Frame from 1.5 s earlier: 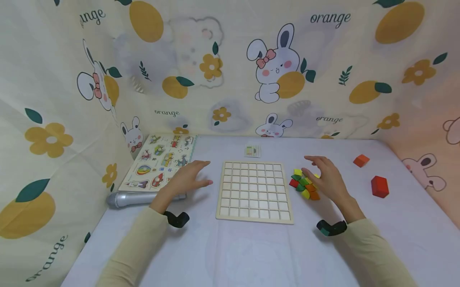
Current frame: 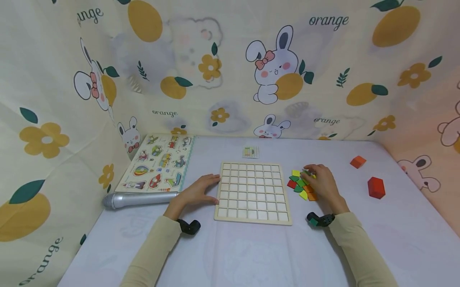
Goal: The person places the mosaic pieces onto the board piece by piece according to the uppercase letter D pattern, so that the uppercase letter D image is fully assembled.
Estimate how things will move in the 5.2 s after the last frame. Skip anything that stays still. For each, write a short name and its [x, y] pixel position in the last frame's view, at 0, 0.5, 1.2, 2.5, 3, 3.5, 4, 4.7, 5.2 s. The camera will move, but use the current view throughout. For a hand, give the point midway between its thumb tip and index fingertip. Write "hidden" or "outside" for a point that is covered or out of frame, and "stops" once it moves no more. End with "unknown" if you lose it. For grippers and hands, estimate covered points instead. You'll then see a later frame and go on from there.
light green square tile: [304, 174] [306, 173] [300, 171] [234, 171] stops
right hand: [307, 172] [306, 172] [303, 170] [237, 172] [238, 174] [240, 171] [266, 166] [300, 174] [303, 182]

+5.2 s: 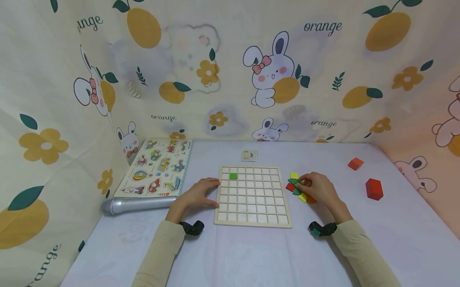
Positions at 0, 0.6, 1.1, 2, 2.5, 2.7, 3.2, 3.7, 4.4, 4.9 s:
light green square tile: [300, 184] [303, 185] [292, 179] [244, 175] stops
right hand: [302, 184] [305, 186] [295, 179] [247, 175] [246, 177] [246, 177] [246, 177] [249, 174] [287, 167] [296, 174]

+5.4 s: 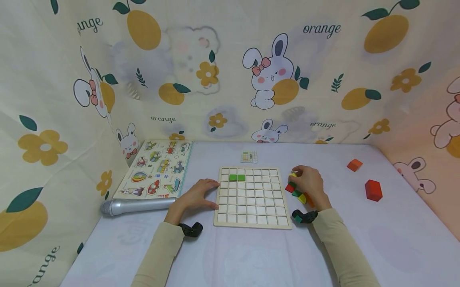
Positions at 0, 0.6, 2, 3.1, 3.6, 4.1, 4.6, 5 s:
yellow mosaic tile: [293, 175] [260, 171] [249, 178] stops
dark green quarter-circle tile: [292, 183] [292, 183] [292, 183] [292, 183] [294, 183] [295, 183] [282, 175] [261, 181]
right hand: [295, 174] [263, 171] [253, 177] [293, 181] [296, 183] [297, 183] [286, 174] [267, 178]

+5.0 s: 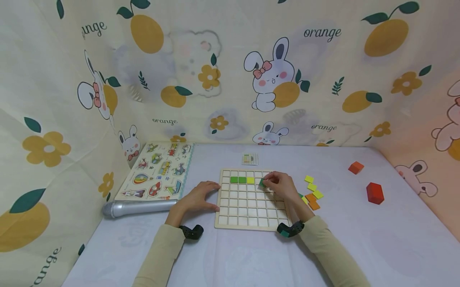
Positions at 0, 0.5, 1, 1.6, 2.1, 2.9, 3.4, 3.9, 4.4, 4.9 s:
red square tile: [291, 191] [291, 191] [291, 191] [290, 190] [287, 186] [261, 194] stops
right hand: [268, 180] [263, 184] [272, 180] [293, 189] [288, 187] [265, 196] [265, 196] [274, 188] [299, 188] [299, 194]

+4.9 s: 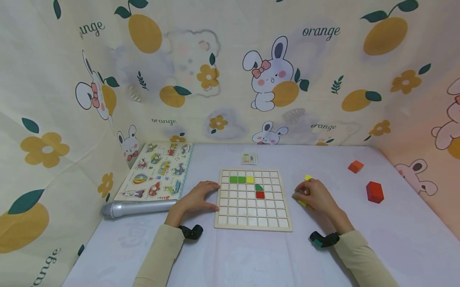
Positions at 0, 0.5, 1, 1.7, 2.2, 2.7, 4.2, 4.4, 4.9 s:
dark green quarter-circle tile: [297, 195] [296, 192] [280, 191] [260, 203] stops
right hand: [299, 194] [297, 192] [285, 190] [265, 200] [264, 203] [264, 203] [290, 194] [303, 188] [310, 193]

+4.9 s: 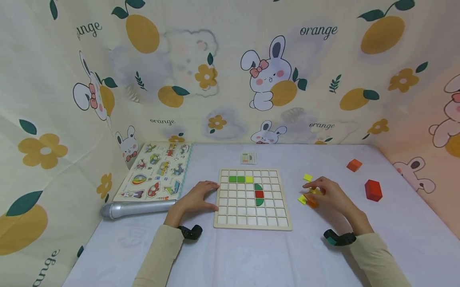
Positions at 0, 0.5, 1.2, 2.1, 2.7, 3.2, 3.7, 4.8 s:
yellow quarter-circle tile: [302, 199] [302, 199] [293, 197] [252, 209] stops
right hand: [309, 192] [305, 201] [296, 197] [255, 208] [256, 212] [255, 211] [266, 202] [311, 196]

